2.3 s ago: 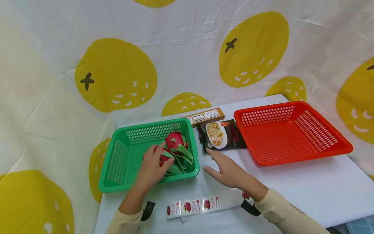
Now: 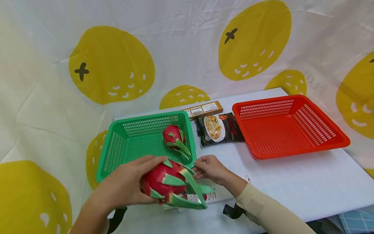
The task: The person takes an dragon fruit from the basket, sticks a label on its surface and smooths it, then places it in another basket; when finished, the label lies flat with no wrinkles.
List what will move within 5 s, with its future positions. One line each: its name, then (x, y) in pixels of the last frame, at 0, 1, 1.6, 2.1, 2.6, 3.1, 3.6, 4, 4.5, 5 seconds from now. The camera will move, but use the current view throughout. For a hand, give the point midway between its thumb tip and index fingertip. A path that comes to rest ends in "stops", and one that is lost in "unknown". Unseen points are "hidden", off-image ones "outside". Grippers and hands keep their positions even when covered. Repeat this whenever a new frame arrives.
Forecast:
pink dragon fruit with green tips: (167, 183) (211, 181) (218, 166) (218, 163) (219, 160) stops
white label backing strip: (212, 195) (212, 195) (210, 194) (214, 189) (213, 182) (203, 187) (204, 187) (206, 190) (206, 192) (211, 190)
white dragon fruit sticker: (209, 195) hidden (208, 195) (212, 191) (211, 181) (209, 181) (209, 182) (212, 178) (225, 175) (212, 186)
white dragon fruit sticker: hidden hidden (245, 185) (250, 185) (242, 194) hidden hidden hidden (239, 189) hidden
left hand: (164, 182) (210, 182) (195, 200) (199, 200) (201, 193) (206, 192) (206, 194) (201, 195) (189, 195) (211, 193)
right hand: (193, 167) (212, 183) (220, 168) (223, 163) (221, 161) (206, 194) (208, 195) (216, 187) (234, 174) (217, 189)

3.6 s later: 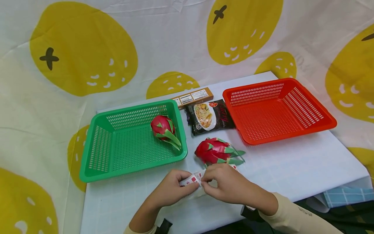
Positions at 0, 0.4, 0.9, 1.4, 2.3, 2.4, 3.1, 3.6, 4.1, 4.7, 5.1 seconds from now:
white label backing strip: (196, 183) (198, 185) (199, 185) (204, 183) stops
white dragon fruit sticker: (201, 175) (205, 171) (218, 167) (204, 180) (201, 172) (204, 171) (205, 157) (205, 156) stops
left hand: (199, 187) (194, 189) (182, 188) (204, 187) (198, 170) (197, 169) (199, 160) (199, 159) (200, 159) (197, 151) (198, 151)
right hand: (201, 188) (209, 180) (227, 166) (210, 183) (211, 180) (213, 178) (215, 157) (214, 156) (214, 155) (212, 152) (214, 150)

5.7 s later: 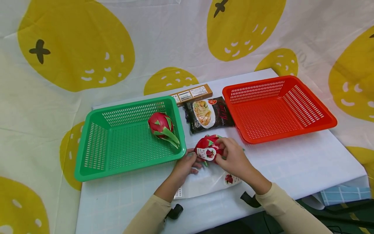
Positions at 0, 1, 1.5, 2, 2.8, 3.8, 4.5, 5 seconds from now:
pink dragon fruit with green tips: (211, 148) (244, 122) (264, 96) (257, 100) (251, 108) (254, 110) stops
white dragon fruit sticker: (206, 153) (244, 122) (259, 89) (251, 94) (244, 101) stops
left hand: (195, 152) (219, 150) (248, 142) (248, 142) (248, 141) (173, 138) (162, 124) (165, 128)
right hand: (216, 150) (242, 122) (265, 91) (257, 96) (250, 104) (212, 169) (180, 159) (181, 159)

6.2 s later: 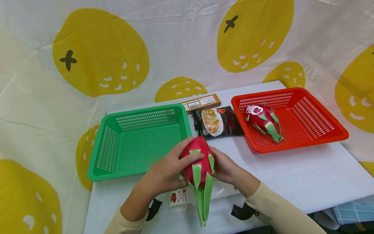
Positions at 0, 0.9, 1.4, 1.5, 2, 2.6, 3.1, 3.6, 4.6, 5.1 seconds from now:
pink dragon fruit with green tips: (198, 162) (224, 158) (218, 157) stops
white label backing strip: (216, 192) (216, 192) (216, 192) (216, 192) (216, 192) (222, 184) (218, 177) (202, 183) (208, 180) (209, 175)
white dragon fruit sticker: (240, 184) (240, 184) (240, 184) (240, 184) (240, 184) (242, 189) (227, 181) (219, 178) (230, 172) (220, 164)
left hand: (197, 172) (203, 177) (195, 171) (194, 170) (191, 171) (220, 183) (222, 187) (212, 184) (207, 185) (219, 175)
right hand: (201, 150) (229, 148) (224, 153) (224, 153) (229, 154) (234, 180) (224, 177) (214, 189) (238, 172) (227, 170)

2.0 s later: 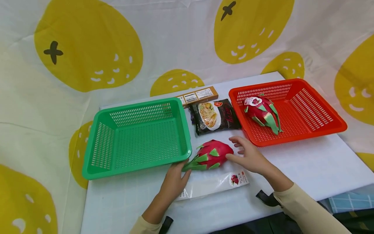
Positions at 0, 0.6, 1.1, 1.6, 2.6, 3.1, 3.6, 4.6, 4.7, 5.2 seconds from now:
white label backing strip: (210, 186) (221, 188) (216, 180) (199, 188) (206, 180) stops
white dragon fruit sticker: (238, 179) (241, 184) (225, 176) (217, 175) (228, 168) (218, 161) (216, 156) (221, 141) stops
left hand: (189, 167) (219, 179) (220, 183) (210, 181) (204, 182) (217, 172) (213, 167) (209, 142) stops
right hand: (227, 149) (232, 176) (222, 173) (212, 186) (236, 168) (225, 167) (219, 158) (231, 145) (231, 146) (229, 148)

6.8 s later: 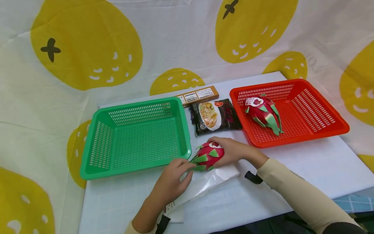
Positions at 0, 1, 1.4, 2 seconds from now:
pink dragon fruit with green tips: (210, 155) (306, 105) hidden hidden
white label backing strip: (203, 185) (211, 186) stops
white dragon fruit sticker: (215, 145) (321, 100) hidden hidden
left hand: (195, 172) (210, 192) stops
right hand: (209, 156) (314, 99) unknown

